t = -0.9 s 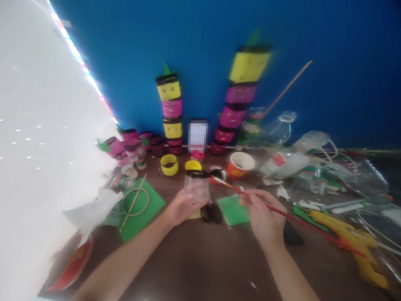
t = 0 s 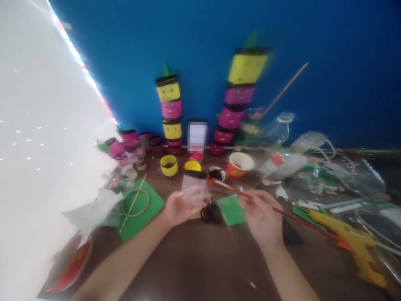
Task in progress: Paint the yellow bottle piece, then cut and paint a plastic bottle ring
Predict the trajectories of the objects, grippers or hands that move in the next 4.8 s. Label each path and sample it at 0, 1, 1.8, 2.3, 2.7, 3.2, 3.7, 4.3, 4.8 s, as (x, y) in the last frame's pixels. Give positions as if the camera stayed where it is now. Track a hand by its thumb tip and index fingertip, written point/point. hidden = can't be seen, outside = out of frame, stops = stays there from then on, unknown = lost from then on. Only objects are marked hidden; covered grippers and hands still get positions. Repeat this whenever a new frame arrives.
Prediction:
long red paintbrush: (273, 208) (276, 207) (268, 204) (268, 203) (269, 200) (268, 205) stops
left hand: (184, 193)/(202, 187) (184, 190)/(200, 184) (188, 189)/(205, 189) (187, 188)/(206, 190) (184, 185)/(203, 188) (185, 186)/(203, 187) (185, 187)/(204, 188) (183, 184)/(202, 188) (183, 185)/(202, 188)
right hand: (252, 196)/(250, 195) (256, 193)/(251, 191) (245, 194)/(243, 195) (245, 193)/(244, 193) (248, 191)/(247, 192) (247, 195)/(247, 198) (243, 193)/(241, 197) (246, 190)/(245, 194) (246, 191)/(245, 195)

